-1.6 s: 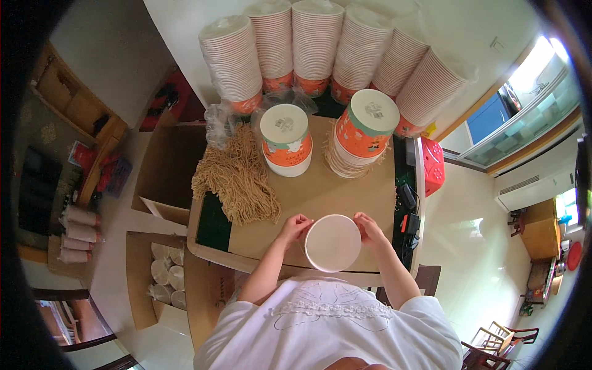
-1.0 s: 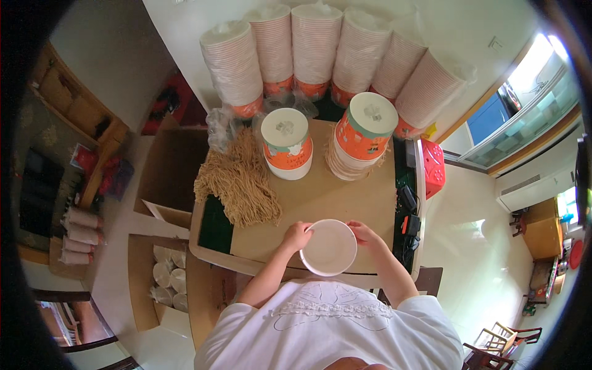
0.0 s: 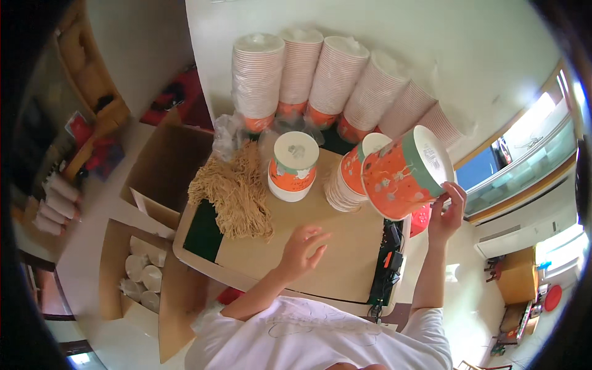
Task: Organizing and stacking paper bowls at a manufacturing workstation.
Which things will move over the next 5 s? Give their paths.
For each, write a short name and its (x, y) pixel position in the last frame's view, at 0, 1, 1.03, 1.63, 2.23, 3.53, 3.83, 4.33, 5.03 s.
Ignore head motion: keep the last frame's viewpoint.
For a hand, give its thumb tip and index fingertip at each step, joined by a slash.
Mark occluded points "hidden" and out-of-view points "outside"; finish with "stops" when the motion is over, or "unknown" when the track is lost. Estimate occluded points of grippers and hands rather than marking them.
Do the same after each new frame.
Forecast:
orange paper bowl with green base: (407, 174) (383, 153) (381, 153) (373, 162) stops
left hand: (324, 248)/(328, 235) (305, 247)/(307, 244) stops
right hand: (443, 198)/(445, 186) (404, 167)/(403, 156) (403, 168)/(401, 157) (390, 178)/(389, 168) (376, 189)/(386, 167) (384, 178)/(385, 174) (382, 178)/(383, 174) (375, 193)/(378, 184) (335, 174)/(331, 169)

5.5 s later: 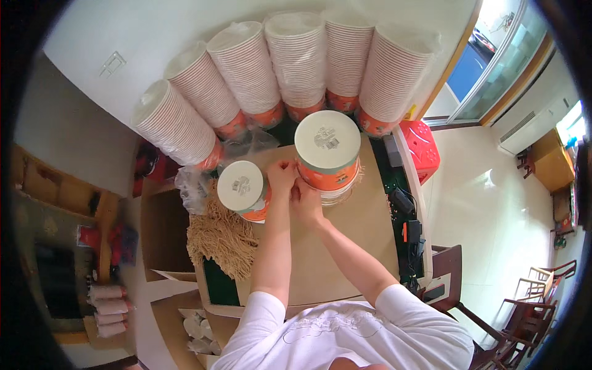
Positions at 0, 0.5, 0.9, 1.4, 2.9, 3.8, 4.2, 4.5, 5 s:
left hand: (293, 161)/(292, 164) (284, 162)/(283, 164) (312, 191)/(309, 191) (357, 195)/(356, 184) (362, 189)/(362, 187) (356, 189)/(354, 188) (359, 194)/(359, 191) (298, 232)/(296, 228) (240, 212)/(243, 212)
right hand: (295, 188)/(294, 184) (307, 204)/(307, 201) (361, 182)/(365, 184) (358, 174)/(356, 176) (358, 163)/(361, 162) (364, 151)/(363, 152) (366, 155)/(365, 148) (333, 213)/(331, 207) (290, 197)/(288, 199)

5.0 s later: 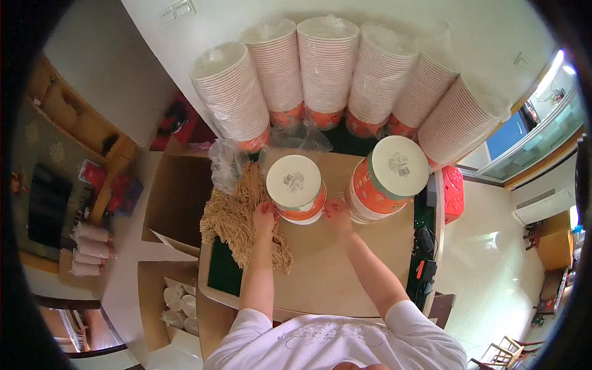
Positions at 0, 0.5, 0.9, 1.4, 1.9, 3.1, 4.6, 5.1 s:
orange paper bowl with green base: (296, 187) (293, 188) (295, 186) (294, 180) (293, 259) (342, 263) stops
left hand: (270, 205)/(272, 205) (271, 207)/(273, 207) (273, 206)/(273, 204) (270, 203)/(269, 201) (260, 223)/(262, 216) (323, 313)/(322, 310) (348, 251)/(348, 250) (360, 210)/(357, 212)
right hand: (325, 205)/(323, 205) (326, 203)/(325, 207) (326, 201)/(324, 206) (327, 198)/(325, 203) (344, 240)/(341, 234) (324, 301)/(319, 302) (366, 261)/(365, 249) (361, 281)/(358, 281)

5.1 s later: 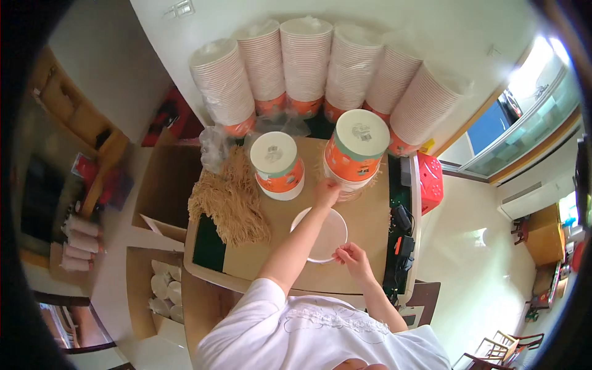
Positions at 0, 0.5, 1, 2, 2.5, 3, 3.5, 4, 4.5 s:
orange paper bowl with green base: (320, 235) (322, 240) (318, 240) (328, 252) (328, 251) (329, 251) (328, 254) (332, 256) (338, 255)
left hand: (339, 186)/(336, 189) (343, 185)/(339, 187) (327, 193)/(323, 193) (313, 243)/(308, 236) (329, 204)/(331, 201) (338, 196)/(341, 194) (310, 230)/(314, 228) (309, 237)/(315, 233) (313, 241)/(318, 237)
right hand: (339, 251)/(337, 251) (341, 243)/(342, 244) (342, 245)/(342, 244) (337, 240)/(335, 243) (341, 241)/(337, 243) (347, 239)/(342, 241) (320, 238)/(320, 238) stops

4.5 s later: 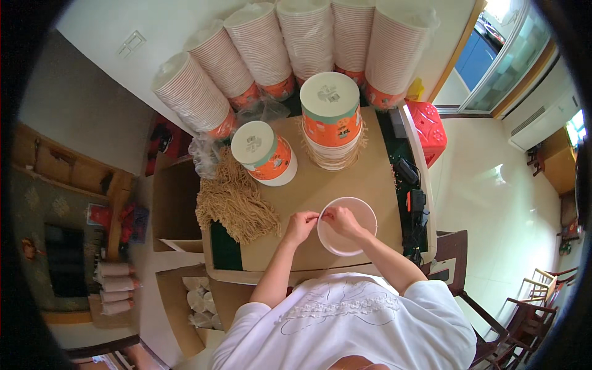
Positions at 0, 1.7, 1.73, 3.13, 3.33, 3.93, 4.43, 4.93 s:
orange paper bowl with green base: (347, 227) (357, 235) (357, 236) (351, 243) (350, 243) (349, 244) (345, 247) (345, 249)
tan twine handle cord: hidden (322, 221) (322, 221) (330, 210) (329, 210) (331, 211) (324, 219) (326, 220)
left hand: (316, 219)/(320, 213) (316, 213)/(317, 213) (317, 213)/(318, 213) (331, 214)/(329, 217) (330, 213)/(328, 215) (331, 214)/(327, 217) (324, 229)/(327, 225) (322, 219)/(326, 220)
right hand: (325, 218)/(324, 215) (326, 223)/(329, 219) (327, 224)/(330, 220) (333, 210)/(331, 204) (332, 207)/(336, 205) (335, 203)/(338, 203) (331, 214)/(332, 213) (329, 218)/(331, 216)

